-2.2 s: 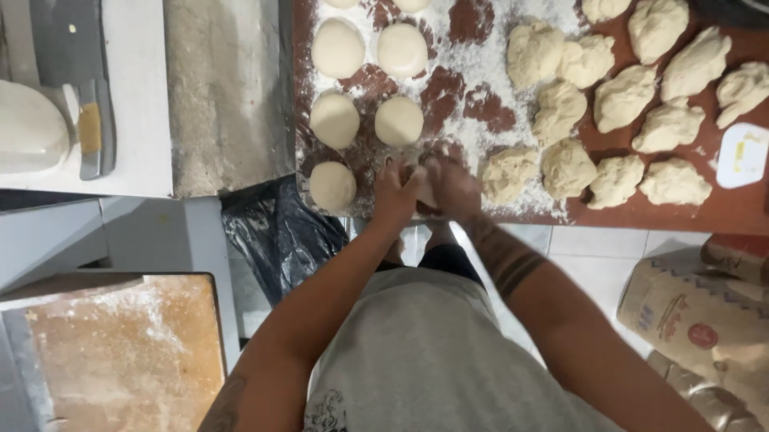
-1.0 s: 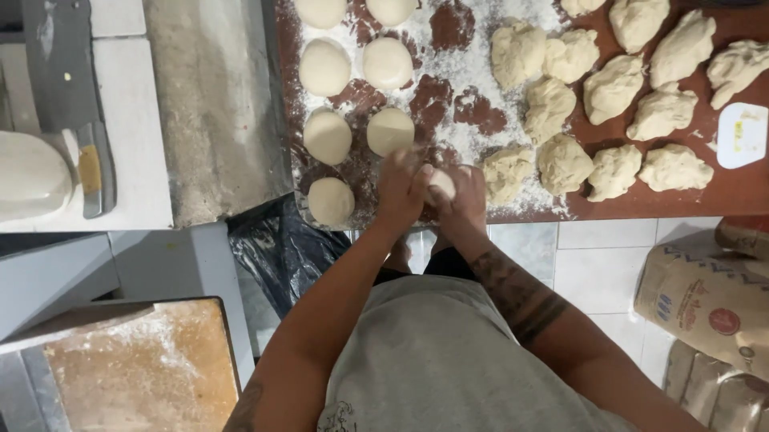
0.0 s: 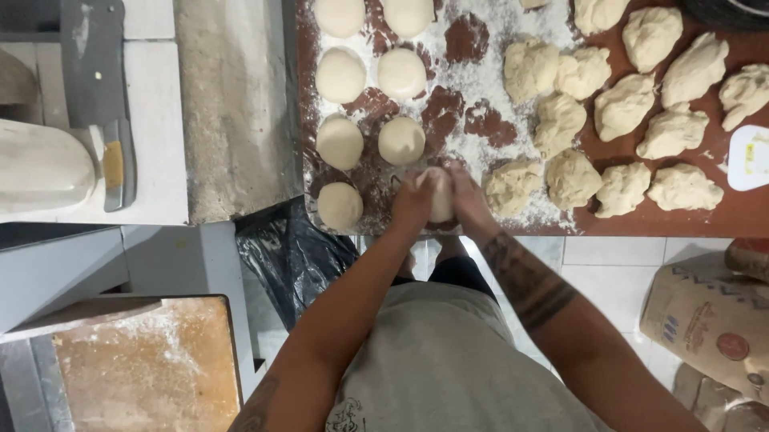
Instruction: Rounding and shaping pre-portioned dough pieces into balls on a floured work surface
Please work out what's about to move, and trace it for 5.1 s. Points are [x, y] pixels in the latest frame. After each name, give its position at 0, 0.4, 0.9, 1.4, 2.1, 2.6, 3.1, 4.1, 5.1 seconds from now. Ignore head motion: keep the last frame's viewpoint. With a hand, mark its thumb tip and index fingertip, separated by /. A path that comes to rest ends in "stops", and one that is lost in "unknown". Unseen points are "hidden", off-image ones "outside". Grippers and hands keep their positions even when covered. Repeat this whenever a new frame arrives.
smooth round dough ball: [437, 194] [429, 190] [448, 181] [436, 180] [422, 195] [427, 194] [431, 196] [415, 192] [425, 199]
left hand: [440, 167]/[418, 163] [426, 169]/[418, 170] [428, 156]/[427, 156] [427, 149]/[430, 156] [403, 166]/[427, 167] [408, 177]/[426, 181] [409, 173]/[429, 163] [398, 170]/[416, 171] [415, 168]/[432, 170]
right hand: [437, 155]/[442, 153] [433, 190]/[438, 193] [436, 179]/[442, 174] [446, 160]/[435, 154] [405, 210]/[420, 173] [425, 185]/[439, 183] [429, 183]/[437, 180] [411, 191]/[427, 186] [420, 190]/[438, 195]

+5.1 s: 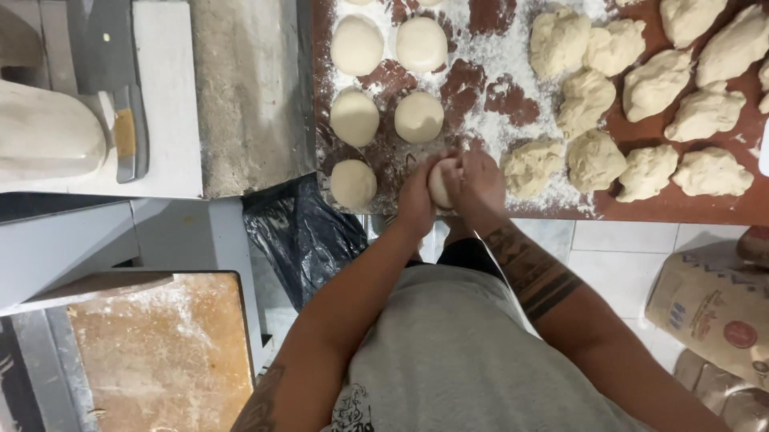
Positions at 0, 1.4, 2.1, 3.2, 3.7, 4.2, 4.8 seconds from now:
smooth round dough ball: [443, 182] [443, 192] [431, 189] [437, 183] [439, 183] outside outside
left hand: [437, 150]/[453, 152] [422, 162]/[435, 153] [400, 167]/[419, 160] [362, 226]/[360, 219] [351, 324]/[346, 317] [376, 330]/[374, 325] [383, 324]/[383, 320]
right hand: [438, 173]/[456, 179] [442, 177]/[458, 178] [430, 159]/[436, 159] [445, 172]/[451, 150] [435, 181]/[450, 163] outside [573, 32]/[560, 50]

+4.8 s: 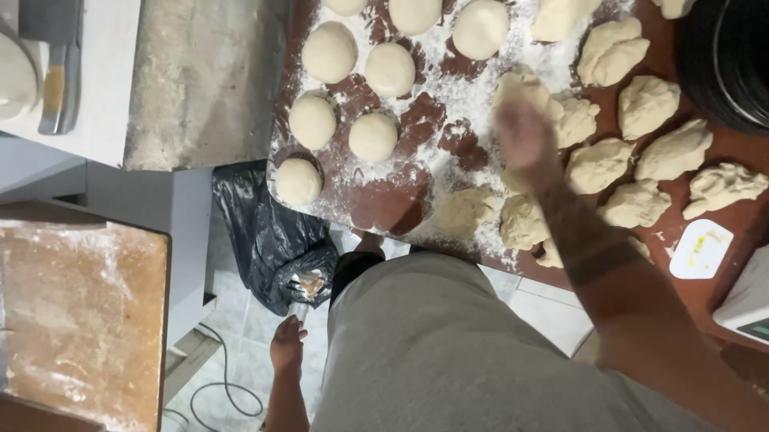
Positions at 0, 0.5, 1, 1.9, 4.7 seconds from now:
lumpy pale dough piece: [469, 212] [460, 194] [395, 203] [406, 212] hidden
left hand: [293, 319]/[297, 315] [307, 258]/[307, 255] [375, 184]/[381, 188] [397, 202]/[384, 209] [396, 204]/[397, 166]
right hand: [505, 107]/[494, 118] [453, 195]/[467, 183] [404, 212]/[416, 192] [421, 215]/[413, 205] [461, 180]/[482, 182]

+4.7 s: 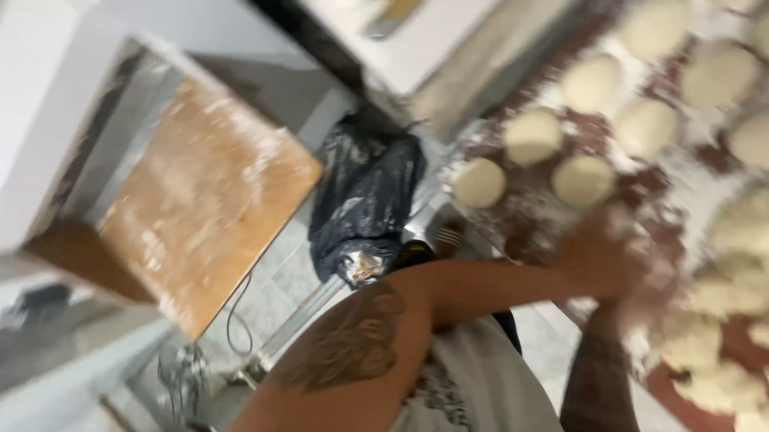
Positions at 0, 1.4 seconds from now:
left hand: [655, 264]/[639, 221] [606, 217]/[628, 219]
right hand: [626, 255]/[649, 269] [603, 242]/[613, 246]

